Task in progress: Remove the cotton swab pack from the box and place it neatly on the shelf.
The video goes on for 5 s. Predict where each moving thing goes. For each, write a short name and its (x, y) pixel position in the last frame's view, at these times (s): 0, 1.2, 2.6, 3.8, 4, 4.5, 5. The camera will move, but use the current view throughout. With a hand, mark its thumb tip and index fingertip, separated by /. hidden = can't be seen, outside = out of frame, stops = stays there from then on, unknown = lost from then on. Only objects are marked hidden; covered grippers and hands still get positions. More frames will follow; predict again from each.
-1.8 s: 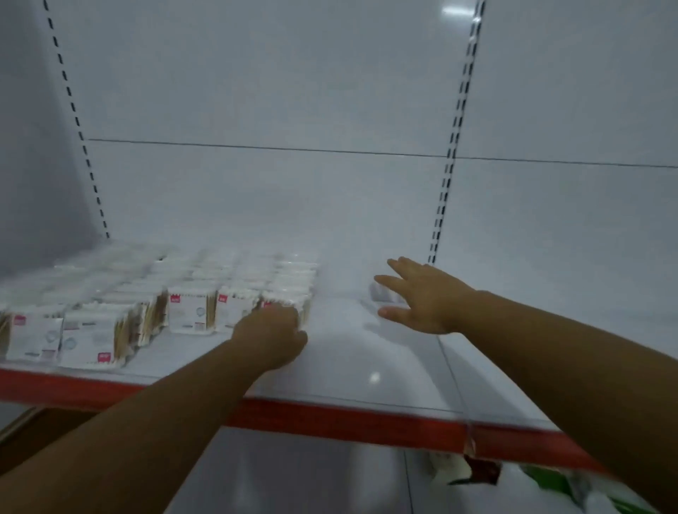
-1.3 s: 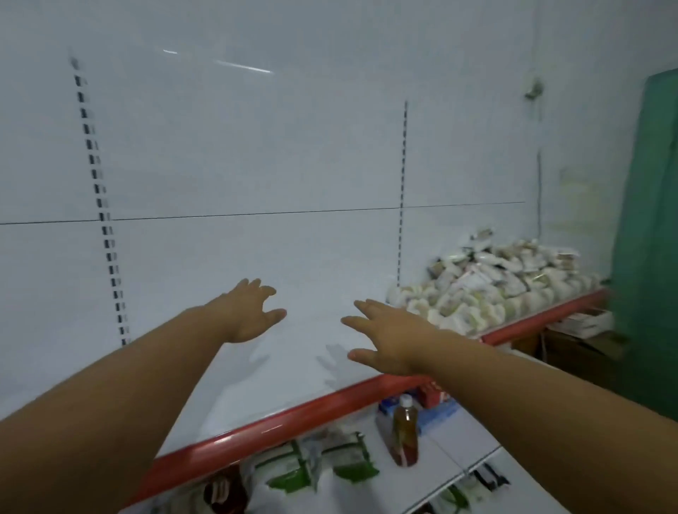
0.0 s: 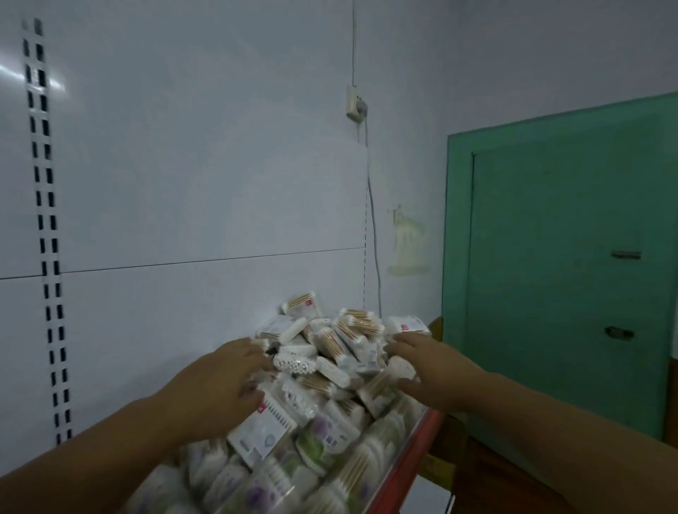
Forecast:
pair of white cotton swab packs: hidden (216, 318) outside hidden hidden hidden hidden
white cotton swab pack with red logo: hidden (285, 331) (62, 375) hidden hidden hidden hidden
left hand: (268, 385)/(282, 360) (225, 319)/(213, 328) unknown
right hand: (388, 377)/(378, 341) (294, 332)/(274, 318) (33, 346)/outside unknown

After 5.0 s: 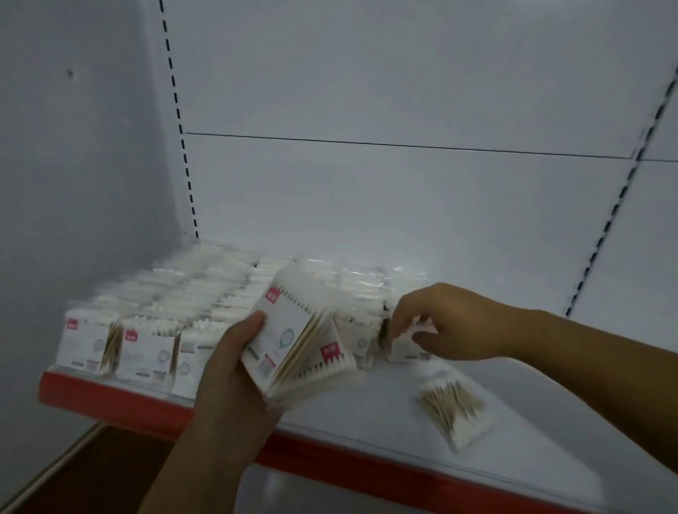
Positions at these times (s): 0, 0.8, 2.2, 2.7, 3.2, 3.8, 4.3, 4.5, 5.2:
pair of white cotton swab packs: (297, 339) (337, 340) (368, 354) (364, 352) (360, 349) (360, 349) hidden hidden hidden
clear cotton swab pack: (456, 410) (414, 347) (422, 355) (419, 354) (414, 352) (414, 361) hidden hidden hidden
left hand: (266, 318)/(290, 312) (312, 325)/(332, 327) (365, 354)/(327, 302) (363, 357)/(337, 342) (351, 350)/(334, 347) (347, 349)/(329, 352) outside outside outside
right hand: (413, 333)/(387, 332) (426, 330)/(422, 317) (413, 354)/(414, 330) (411, 357)/(404, 326) (406, 356)/(403, 318) (437, 352)/(441, 290) outside unknown

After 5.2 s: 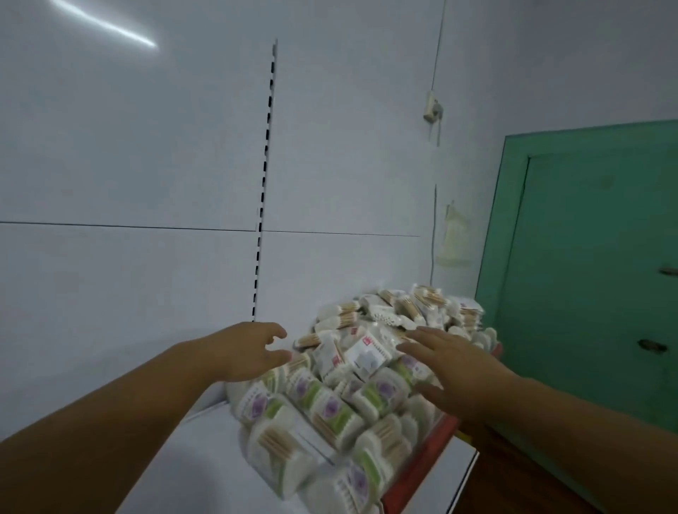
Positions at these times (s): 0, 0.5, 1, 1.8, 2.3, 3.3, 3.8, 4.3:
pair of white cotton swab packs: hidden (335, 316) (324, 304) (27, 462) hidden hidden hidden hidden
white cotton swab pack with red logo: (316, 339) (316, 339) (316, 339) (276, 325) hidden hidden hidden hidden
left hand: (293, 353)/(288, 333) (308, 339)/(304, 334) (332, 286)/(333, 306) outside/(53, 427) unknown
right hand: (408, 380)/(388, 338) (347, 322)/(334, 297) (331, 300)/(323, 290) (316, 320)/(318, 315) unknown

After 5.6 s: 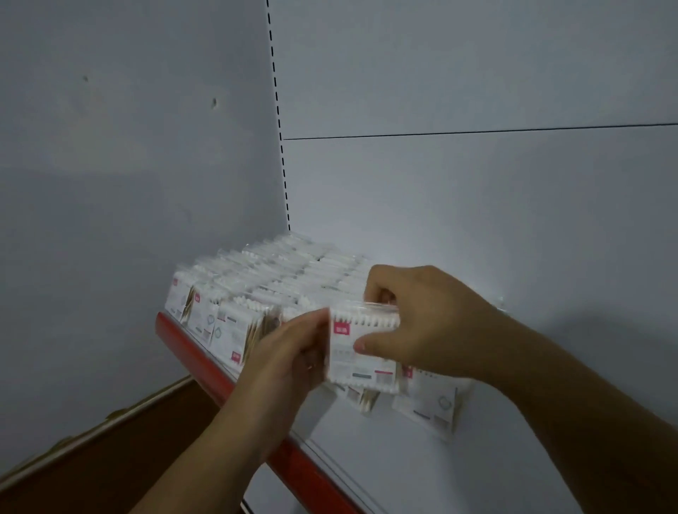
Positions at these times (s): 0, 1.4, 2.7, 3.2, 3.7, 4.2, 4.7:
pair of white cotton swab packs: (363, 347) (344, 362) hidden hidden hidden hidden hidden
left hand: (329, 316)/(349, 317) (361, 380)/(354, 387) unknown
right hand: (346, 345)/(369, 311) (358, 362)/(365, 302) unknown

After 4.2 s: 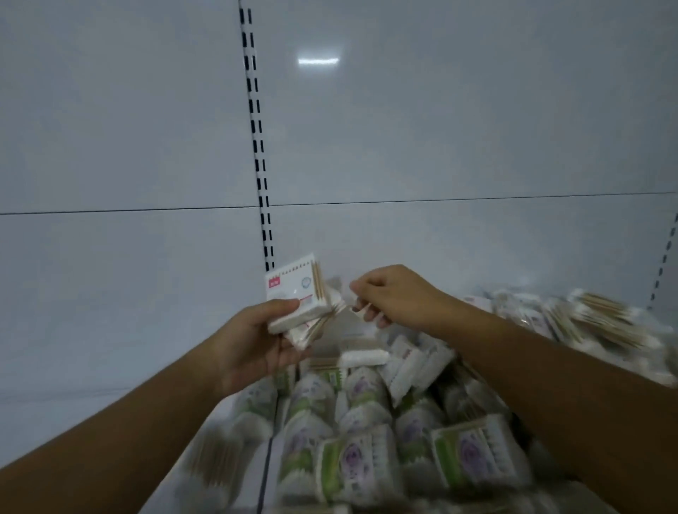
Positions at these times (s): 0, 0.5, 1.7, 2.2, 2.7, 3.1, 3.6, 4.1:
white cotton swab pack with red logo: (297, 291) outside hidden hidden hidden hidden hidden outside
white cotton swab pack with red logo: (318, 323) (25, 402) hidden hidden hidden outside outside outside
white cotton swab pack with red logo: hidden (219, 321) outside outside hidden hidden hidden hidden
left hand: (307, 314)/(318, 306) outside/(46, 365) unknown
right hand: (347, 287)/(346, 296) (245, 292)/(239, 293) outside outside unknown

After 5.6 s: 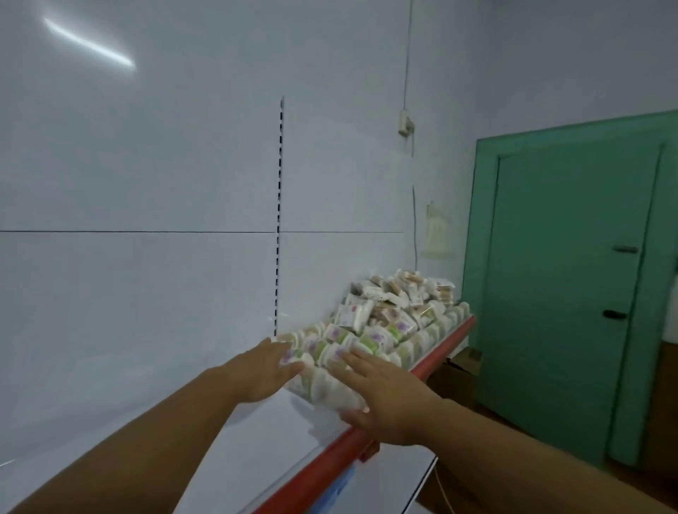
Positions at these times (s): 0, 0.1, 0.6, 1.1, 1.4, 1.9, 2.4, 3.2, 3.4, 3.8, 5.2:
pair of clear cotton swab packs: hidden hidden hidden (408, 275) (413, 274) (418, 261) (376, 267) (312, 276) (206, 344) hidden hidden
white cotton swab pack with red logo: hidden hidden hidden hidden hidden hidden (412, 279) (339, 275) (244, 313) outside hidden
left hand: (304, 360)/(294, 344) (323, 343)/(317, 330) (342, 321)/(345, 307) (384, 278)/(389, 278) (400, 272)/(399, 276) (420, 254)/(413, 268) (380, 261)/(376, 263) (322, 270)/(314, 273) (217, 329)/(206, 327) unknown
right hand: (337, 406)/(326, 356) (357, 372)/(347, 334) (430, 301)/(427, 286) (408, 286)/(410, 276) (415, 284)/(418, 278) (419, 272)/(422, 266) (411, 289)/(404, 277) (345, 259)/(341, 256) (257, 302)/(240, 292) outside unknown

